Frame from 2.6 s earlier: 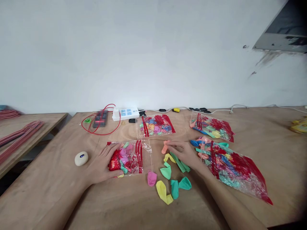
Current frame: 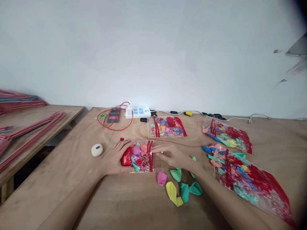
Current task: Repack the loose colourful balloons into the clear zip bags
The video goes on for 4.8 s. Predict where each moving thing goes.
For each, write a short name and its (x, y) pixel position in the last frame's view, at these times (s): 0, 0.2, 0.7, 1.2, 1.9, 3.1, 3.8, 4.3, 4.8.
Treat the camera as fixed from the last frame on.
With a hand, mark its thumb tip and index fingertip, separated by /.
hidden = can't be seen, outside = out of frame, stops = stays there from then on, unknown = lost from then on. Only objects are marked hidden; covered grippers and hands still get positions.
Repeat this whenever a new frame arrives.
light green balloon: (177, 174) (177, 174) (181, 152) (182, 149) (180, 149) (167, 147) hidden hidden hidden
light green balloon: (194, 165) (194, 165) (194, 165) (194, 165) (194, 150) (173, 153) hidden hidden hidden
right hand: (160, 153)/(153, 153) (170, 169)/(167, 165) (182, 146)/(182, 147) (183, 148)/(181, 140) (189, 146)/(185, 148) (174, 156)/(166, 148) unknown

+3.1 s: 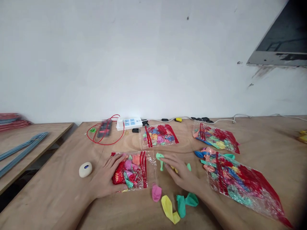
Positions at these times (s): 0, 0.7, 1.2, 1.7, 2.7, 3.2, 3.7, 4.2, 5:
small yellow balloon: (174, 169) (174, 169) (174, 169) (173, 169) (167, 171) (175, 161) (168, 173) (162, 172) (159, 161)
large yellow balloon: (169, 210) (169, 210) (169, 210) (169, 210) (173, 190) (171, 176) (171, 176) (163, 177) (165, 166)

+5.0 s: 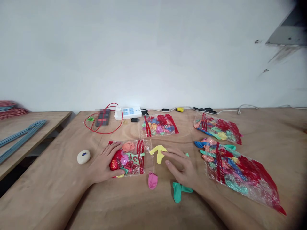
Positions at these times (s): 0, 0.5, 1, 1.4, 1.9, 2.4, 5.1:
clear zip bag with red print, partly filled with balloons: (131, 158) (129, 159) (127, 160) (130, 161) (128, 158) (127, 159) (123, 159)
teal balloon: (177, 192) (177, 192) (177, 192) (177, 192) (177, 192) (177, 194) (142, 153)

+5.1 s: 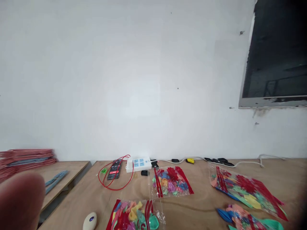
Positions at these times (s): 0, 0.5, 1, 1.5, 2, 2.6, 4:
clear zip bag with red print, partly filled with balloons: (134, 217) (134, 217) (134, 217) (134, 228) (136, 228) (134, 228) outside

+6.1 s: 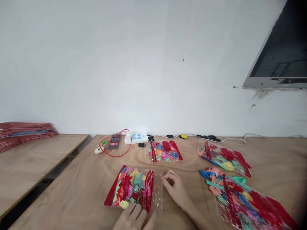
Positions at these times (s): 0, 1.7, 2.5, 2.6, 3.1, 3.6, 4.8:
clear zip bag with red print, partly filled with balloons: (133, 189) (133, 167) (145, 167) (142, 160) (146, 201) (146, 203) (151, 199)
right hand: (162, 176)/(165, 186) (147, 159)/(146, 161) (152, 153)/(149, 156) (153, 147)/(149, 150) (172, 229)/(161, 224) outside/(161, 226) (166, 197)/(166, 201)

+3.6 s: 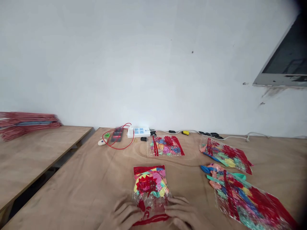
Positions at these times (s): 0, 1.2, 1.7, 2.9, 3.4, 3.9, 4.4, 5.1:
clear zip bag with red print, partly filled with balloons: (150, 193) (155, 189) (149, 190) (85, 171) (94, 158) (90, 156) stops
empty clear zip bag with red print: (166, 146) (166, 146) (166, 146) (166, 146) (166, 146) (166, 146) (166, 146) (142, 176)
left hand: outside/(145, 218) (158, 186)/(158, 170) (154, 191)/(156, 171) (78, 171)/(82, 159) (92, 157)/(96, 148) (96, 152)/(101, 144) (136, 173)/(141, 168) (136, 183)/(144, 174)
right hand: (173, 220)/(163, 214) (168, 188)/(167, 191) (150, 183)/(148, 167) (163, 177)/(163, 165) (163, 178)/(163, 165) (163, 178)/(162, 165) (146, 163)/(146, 153) (169, 195)/(162, 195)

